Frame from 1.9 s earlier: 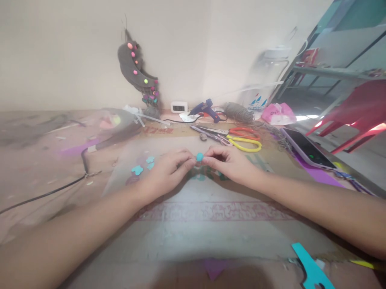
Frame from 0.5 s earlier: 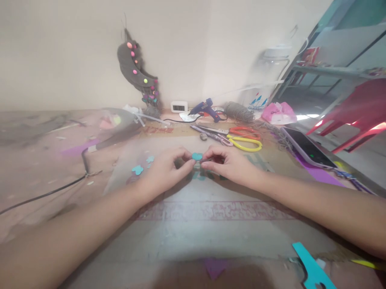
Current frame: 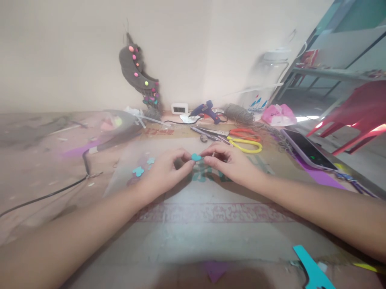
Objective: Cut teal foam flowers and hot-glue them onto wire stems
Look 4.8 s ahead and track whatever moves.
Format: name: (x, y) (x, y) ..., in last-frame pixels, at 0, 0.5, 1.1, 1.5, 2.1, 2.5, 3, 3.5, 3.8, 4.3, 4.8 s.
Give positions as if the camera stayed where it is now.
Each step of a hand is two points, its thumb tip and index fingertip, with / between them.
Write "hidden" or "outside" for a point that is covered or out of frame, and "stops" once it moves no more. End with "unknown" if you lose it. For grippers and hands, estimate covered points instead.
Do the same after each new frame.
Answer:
teal foam flower: (197, 157) (199, 160) (198, 162) (199, 161) (199, 161) (197, 158) (200, 160) (196, 161) (188, 150) (182, 145) (178, 141)
thin brown twine stem: hidden hidden hidden hidden hidden hidden hidden hidden (204, 156) (199, 151) (196, 179)
left hand: (193, 162)/(189, 170) (197, 162)/(193, 173) (191, 166)/(192, 172) (185, 151)/(183, 166) (195, 161)/(191, 170) (191, 159)/(188, 165) (198, 164)/(197, 172) (193, 164)/(190, 169) (186, 154)/(183, 161) (184, 148)/(178, 156) (182, 145)/(176, 154)
right hand: (204, 159)/(201, 160) (205, 160)/(206, 165) (202, 164)/(205, 169) (205, 161)/(207, 166) (204, 160)/(204, 165) (203, 160)/(202, 166) (203, 161)/(206, 168) (203, 165)/(202, 160) (215, 160)/(219, 162) (221, 167)/(210, 148) (218, 189)/(215, 197)

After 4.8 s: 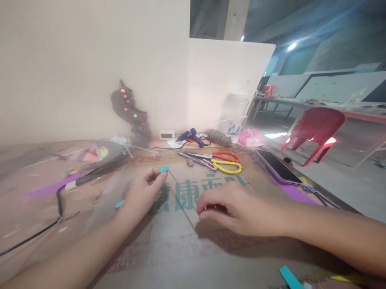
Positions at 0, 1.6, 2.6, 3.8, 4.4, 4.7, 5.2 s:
teal foam flower: (164, 169) (172, 174) stops
thin brown twine stem: (183, 207) (197, 207) (196, 205) stops
blue hot glue gun: (189, 135) (189, 136) (213, 163) (207, 177) stops
left hand: (168, 173)/(163, 182) (173, 178)/(170, 186) stops
right hand: (202, 216)/(201, 225) (198, 144)/(200, 138) (205, 172)/(206, 175) (202, 184)/(208, 185) (202, 183)/(212, 185) stops

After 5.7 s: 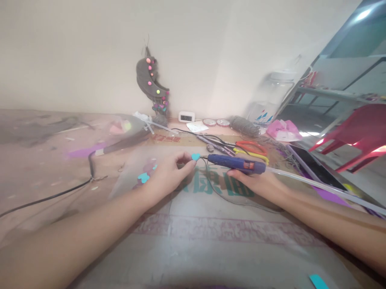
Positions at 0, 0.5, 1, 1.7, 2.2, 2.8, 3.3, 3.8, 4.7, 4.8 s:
teal foam flower: (196, 157) (196, 157) (198, 157) (197, 157) (197, 157) (197, 157) (199, 161) (201, 164) (200, 160) (200, 160)
thin brown twine stem: (214, 191) (214, 191) (216, 190) (210, 171) (211, 171) (206, 162) (207, 165) hidden hidden hidden
blue hot glue gun: (236, 164) (237, 163) (243, 119) (214, 120) (214, 120) (218, 120) stops
left hand: (195, 162)/(192, 168) (195, 163)/(192, 169) (196, 163)/(193, 169) (196, 162)/(192, 170) (195, 161)/(191, 169) (197, 163)/(192, 170) (197, 168)/(193, 174) (197, 171)/(195, 177) (202, 166)/(194, 173) (202, 167)/(194, 173)
right hand: (226, 169)/(236, 173) (226, 168)/(233, 171) (234, 127)/(232, 141) (215, 125)/(216, 124) (217, 127)/(219, 126) (207, 163)/(220, 158) (208, 166)/(207, 166) (209, 163)/(208, 164) (208, 164)/(204, 165) (208, 165)/(205, 166)

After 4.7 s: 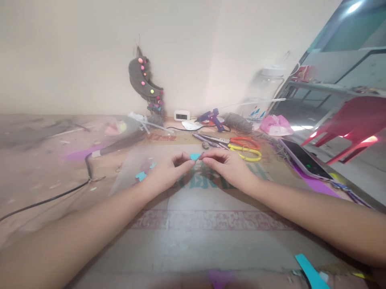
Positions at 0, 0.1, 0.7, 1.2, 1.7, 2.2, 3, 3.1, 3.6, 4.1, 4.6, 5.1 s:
left hand: (197, 162)/(190, 169) (197, 163)/(189, 170) (196, 163)/(191, 168) (190, 155)/(186, 162) (191, 158)/(188, 163) (190, 158)/(189, 163) (190, 158)/(188, 162) (190, 158)/(188, 162) (190, 157)/(188, 162) (190, 158)/(189, 162) (190, 157)/(189, 162) (194, 163)/(192, 168)
right hand: (203, 160)/(199, 161) (202, 161)/(200, 162) (199, 166)/(199, 167) (215, 147)/(212, 154) (208, 156)/(210, 168) (204, 161)/(208, 164) (208, 162)/(209, 163) (209, 161)/(210, 163) (212, 163)/(211, 166) (207, 160)/(203, 162) (204, 167)/(204, 169) (202, 159)/(203, 165)

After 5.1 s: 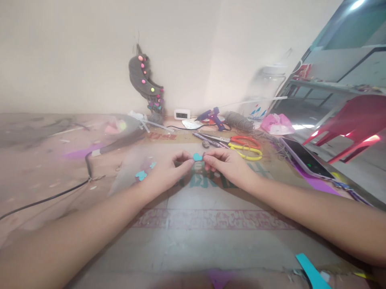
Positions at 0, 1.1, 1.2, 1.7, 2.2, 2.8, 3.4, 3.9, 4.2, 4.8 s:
thin brown twine stem: (203, 157) (200, 158) (200, 158) (201, 159) (200, 160) (200, 161) (198, 168) (202, 165) (205, 163) (209, 161)
left hand: (194, 162)/(193, 167) (198, 165)/(192, 173) (198, 164)/(193, 172) (199, 165)/(194, 174) (201, 167)/(194, 179) (199, 165)/(196, 170) (194, 171)/(193, 176) (194, 165)/(191, 173) (195, 159)/(190, 167) (195, 159)/(190, 165)
right hand: (202, 158)/(204, 164) (200, 164)/(199, 165) (200, 165)/(199, 166) (200, 164)/(201, 165) (201, 164)/(203, 165) (201, 166)/(204, 168) (201, 174)/(201, 176) (221, 149)/(226, 167) (217, 141)/(220, 145) (226, 150)/(219, 143)

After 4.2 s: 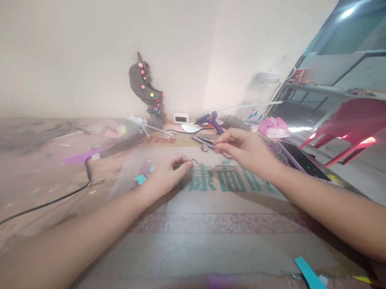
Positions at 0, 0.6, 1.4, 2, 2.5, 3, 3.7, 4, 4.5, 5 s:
small metal thread snips: (219, 149) (219, 149) (215, 147) (208, 138) (207, 142) (200, 157) (200, 161) (201, 161) (201, 160) (207, 148)
right hand: (215, 145)/(218, 149) (225, 153)/(217, 146) (222, 148)/(219, 146) (218, 147)/(207, 136) (213, 152)/(206, 154) (207, 161)/(201, 156) (205, 163)/(197, 160) (205, 163)/(197, 161) (205, 163)/(198, 162) (211, 154)/(203, 149)

